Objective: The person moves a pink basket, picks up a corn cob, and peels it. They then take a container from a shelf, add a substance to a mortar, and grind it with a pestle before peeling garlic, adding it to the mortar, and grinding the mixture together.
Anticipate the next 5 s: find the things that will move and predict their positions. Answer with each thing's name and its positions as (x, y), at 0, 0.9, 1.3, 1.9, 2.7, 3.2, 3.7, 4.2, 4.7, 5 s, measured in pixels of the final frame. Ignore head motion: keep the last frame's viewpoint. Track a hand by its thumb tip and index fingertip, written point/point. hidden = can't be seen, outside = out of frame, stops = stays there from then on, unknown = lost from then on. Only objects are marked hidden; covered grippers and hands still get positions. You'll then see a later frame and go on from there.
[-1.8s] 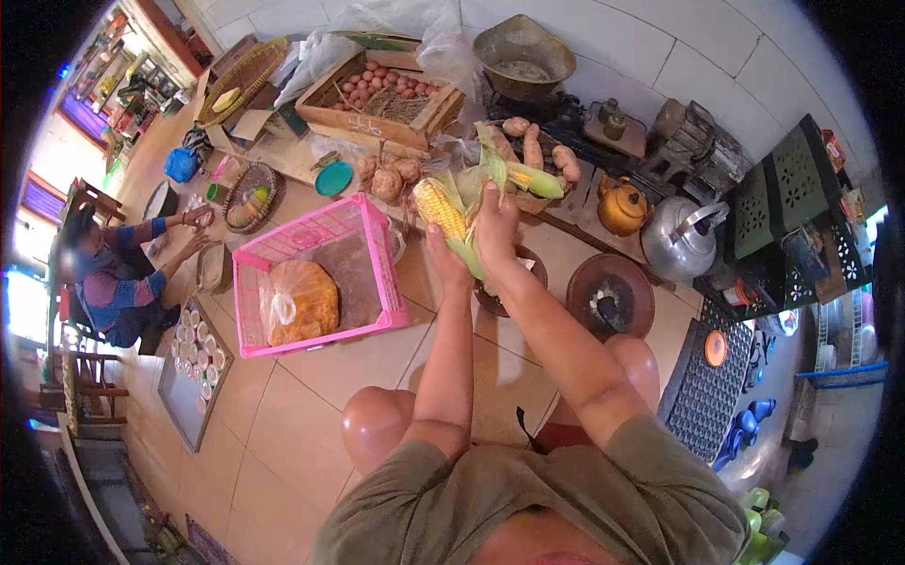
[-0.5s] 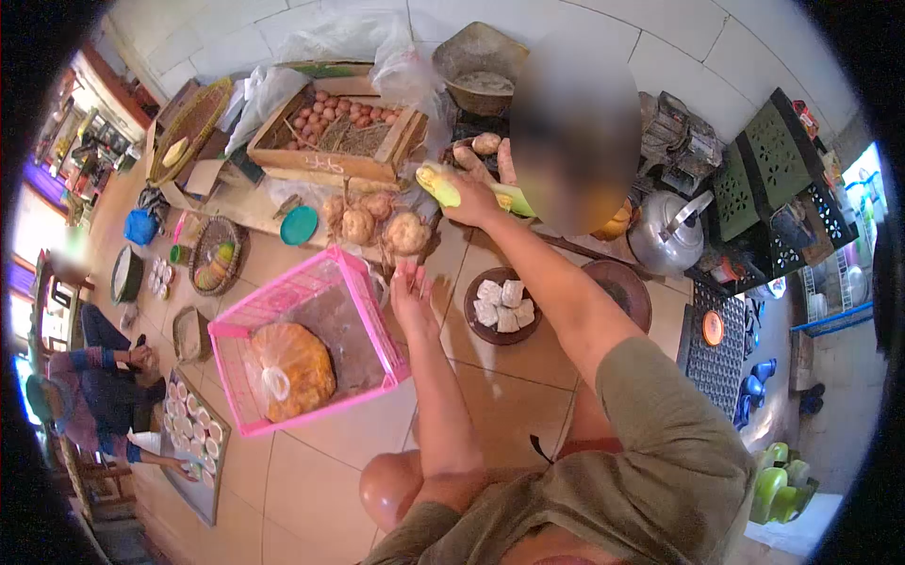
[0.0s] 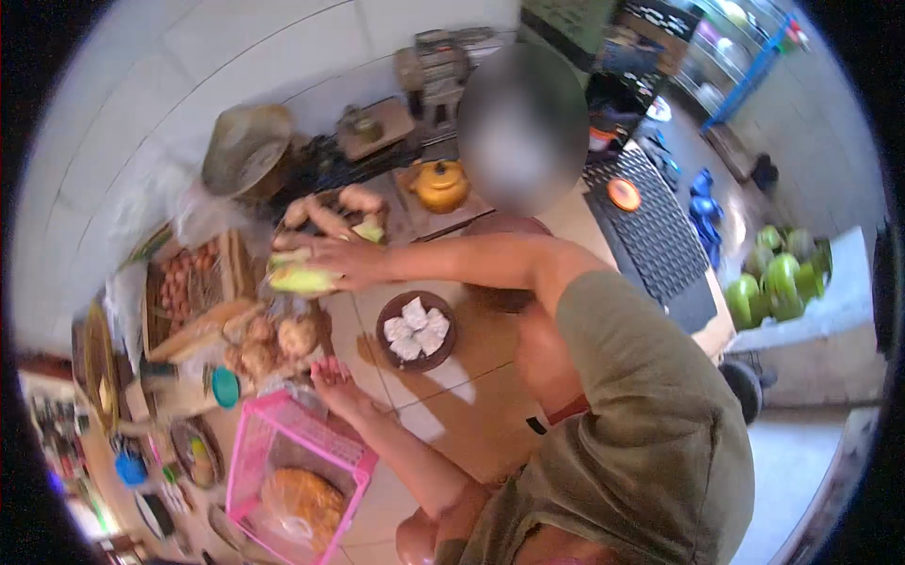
orange plastic container: (602, 140) (604, 133) (603, 137) (612, 189) (597, 214) stops
small teal spoon: hidden hidden hidden (616, 189) (609, 210) (603, 210) (606, 210) (535, 231) (570, 210) (603, 206)
left hand: (312, 371)/(314, 358) (575, 246)/(571, 252) (568, 251)/(571, 249) (585, 256)/(588, 256) (598, 281)/(598, 281) (600, 300)/(594, 300) (598, 296)/(590, 298) (600, 300)/(597, 298) (587, 302)/(580, 302) (588, 303)/(584, 303)
right hand: (333, 284)/(308, 262) (605, 130)/(600, 135) (606, 129)/(600, 130) (625, 198)/(618, 201) (617, 206)/(617, 206) (608, 211)/(607, 206) (621, 208)/(621, 204) (552, 225)/(549, 221) (587, 211)/(585, 206) (615, 206)/(615, 198)

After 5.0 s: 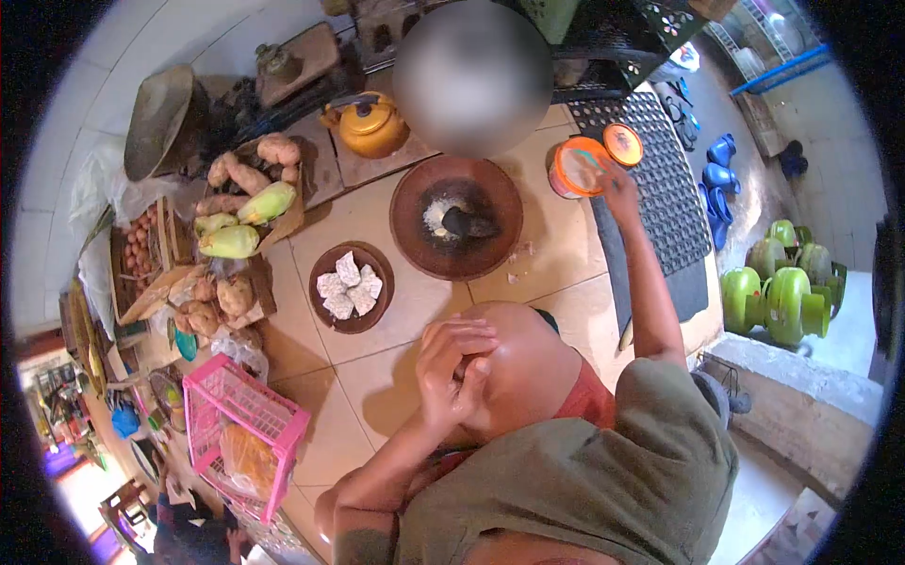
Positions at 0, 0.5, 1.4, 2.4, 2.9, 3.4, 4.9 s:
orange plastic container: (580, 168) (580, 168) (580, 168) (582, 173) (616, 111) (606, 78) (598, 72)
round orange lid: (622, 144) (622, 142) (614, 157) (588, 164) (622, 100) (613, 73) (603, 65)
dark stone pestle: (468, 223) (468, 223) (468, 223) (468, 223) (468, 223) (468, 223) (444, 207)
left hand: (488, 351)/(488, 341) (516, 317)/(512, 313) (530, 291)/(528, 290) (531, 308)/(529, 303) (532, 290)/(525, 290) (513, 262)/(514, 262) (445, 268)/(424, 254)
right hand: (601, 167)/(604, 156) (620, 144)/(644, 153) (631, 164)/(635, 157) (601, 176)/(605, 181) (631, 116)/(627, 121) (605, 68)/(599, 67) (437, 215)/(428, 190)

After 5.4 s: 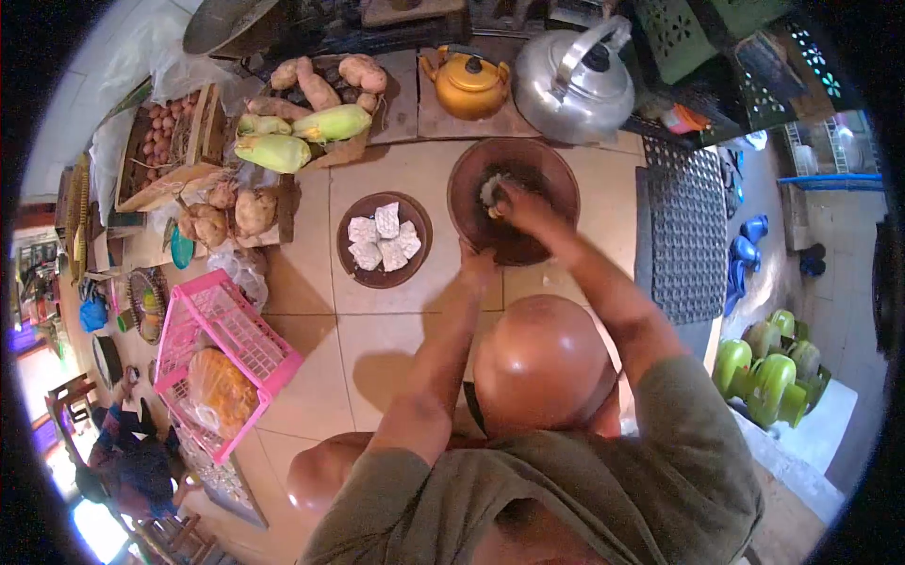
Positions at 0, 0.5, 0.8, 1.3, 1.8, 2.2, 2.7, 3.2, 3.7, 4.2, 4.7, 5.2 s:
dark stone pestle: (501, 198) (511, 200) (501, 195) (502, 197) (498, 191) (505, 189) (502, 177) (515, 205) (510, 219) (503, 204) (495, 205) (502, 196)
left hand: (496, 249)/(478, 226) (493, 241)/(471, 220) (495, 246)/(476, 225) (487, 245)/(474, 224) (492, 246)/(473, 224) (494, 248)/(481, 225) (493, 242)/(476, 223) (491, 243)/(474, 223) (488, 239)/(473, 221) (489, 247)/(474, 229) (494, 231)/(473, 210) (497, 228)/(480, 209)
right hand: (502, 197)/(503, 178) (506, 198)/(502, 179) (499, 191)/(491, 173) (497, 201)/(491, 178) (501, 185)/(501, 158) (501, 192)/(495, 174) (493, 173)/(489, 159) (513, 205)/(504, 180) (504, 229)/(499, 202) (501, 218)/(499, 193) (486, 213)/(481, 187) (491, 209)/(486, 190)

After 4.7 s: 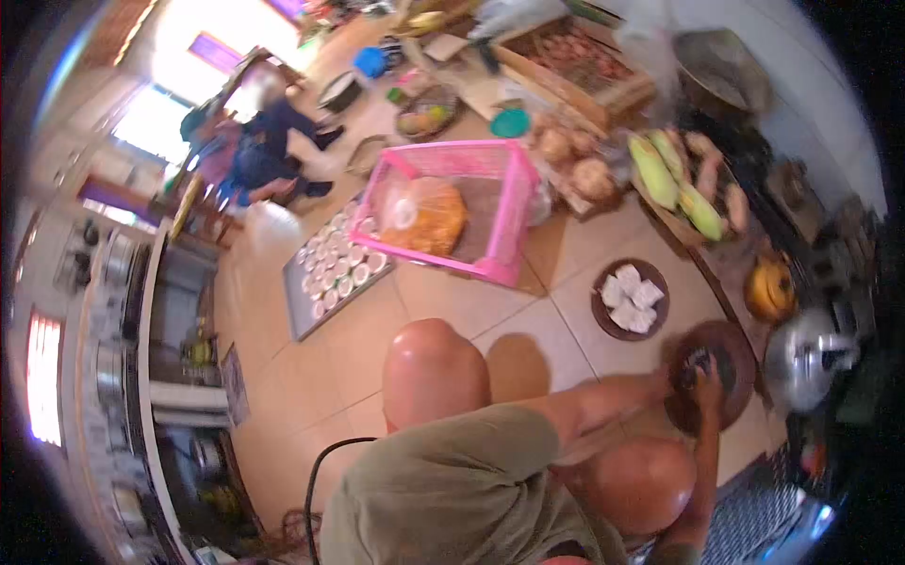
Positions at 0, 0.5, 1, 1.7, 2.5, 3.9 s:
dark stone pestle: (703, 367) (713, 369) (717, 379) (698, 378) (709, 363) (725, 360)
left hand: (686, 379)/(692, 354) (687, 380)/(694, 358) (676, 380)/(680, 362) (676, 383)/(680, 355) (666, 381)/(668, 364) (667, 382)/(669, 368)
right hand: (699, 365)/(712, 348) (706, 366)/(712, 354) (706, 374)/(717, 359) (691, 381)/(706, 368) (705, 360)/(716, 346) (728, 348)/(728, 340)

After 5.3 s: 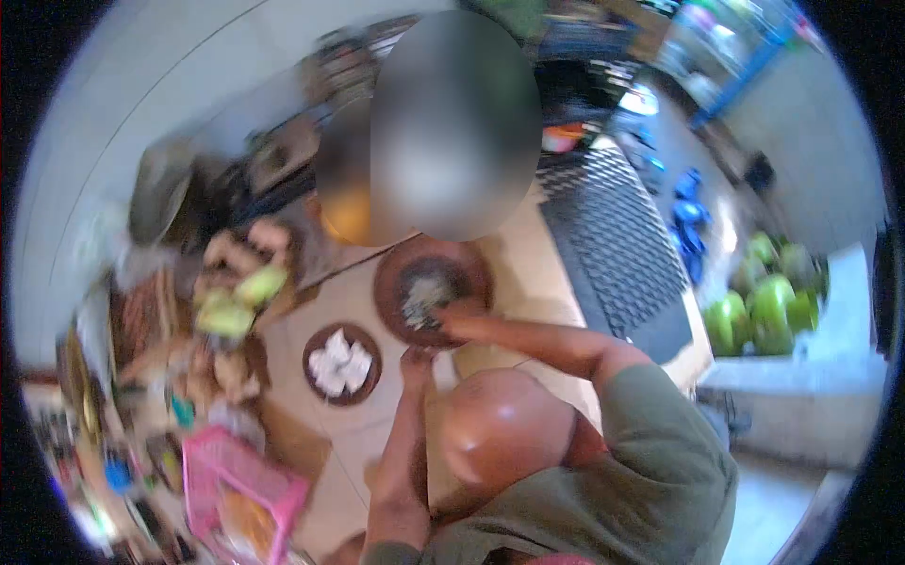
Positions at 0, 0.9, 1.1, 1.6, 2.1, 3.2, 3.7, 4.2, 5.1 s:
dark stone pestle: (443, 312) (412, 303) (427, 304) (436, 303) (439, 285) (445, 310) (438, 305) (438, 305) (427, 314)
left hand: (432, 350)/(431, 350) (426, 347)/(416, 333) (428, 349)/(417, 334) (435, 343)/(423, 336) (429, 343)/(413, 329) (430, 348)/(411, 333) (437, 341)/(421, 325) (437, 344)/(425, 336) (431, 348)/(427, 344)
right hand: (439, 319)/(439, 312) (416, 309)/(415, 289) (428, 311)/(421, 292) (416, 320)/(405, 296) (430, 301)/(419, 281) (431, 331)/(422, 310) (430, 325)/(414, 306) (423, 326)/(415, 304) (418, 320)/(409, 300)

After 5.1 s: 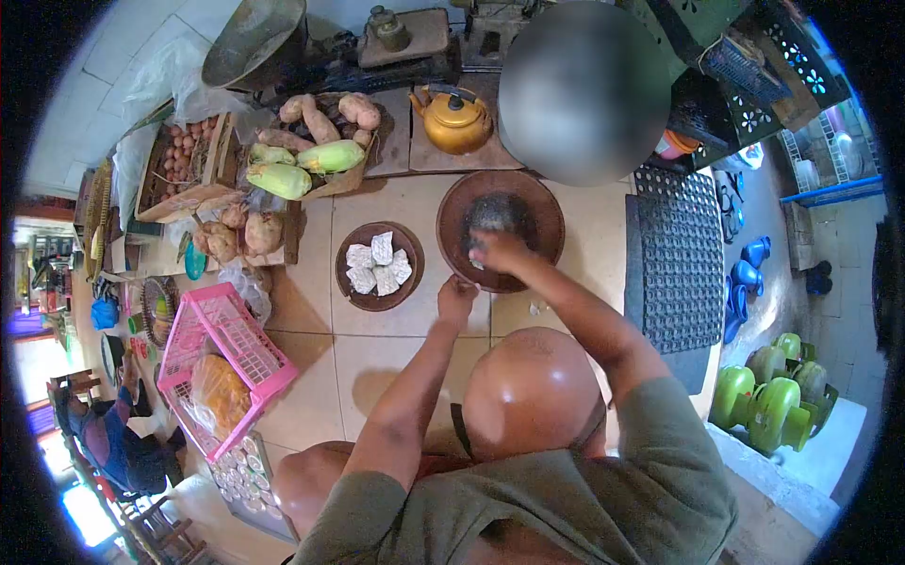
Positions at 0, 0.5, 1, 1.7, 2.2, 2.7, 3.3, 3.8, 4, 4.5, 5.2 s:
dark stone pestle: (481, 246) (500, 249) stops
garlic peel scraps: (537, 305) (537, 305) (537, 305) (537, 305) (559, 295) (546, 298) (508, 309) (501, 320) (500, 324) (519, 305) (497, 311)
left hand: (475, 282)/(472, 276) (475, 282)/(471, 276) (475, 283)/(472, 278) (440, 321)/(439, 318) (444, 328)/(443, 325) (496, 323)/(500, 317) (517, 305)/(519, 310) (509, 308)/(510, 317) (504, 308)/(504, 319) (513, 297)/(513, 312) (499, 293)/(496, 314)
right hand: (475, 247)/(472, 224) (498, 265)/(496, 243) (484, 264)/(485, 241) (546, 275)/(555, 263) (567, 274)/(563, 273) (539, 298)/(543, 288) (502, 323)/(504, 312) (545, 302)/(551, 291) (557, 303)/(560, 293) (505, 330)/(504, 324) (645, 380)/(656, 372)

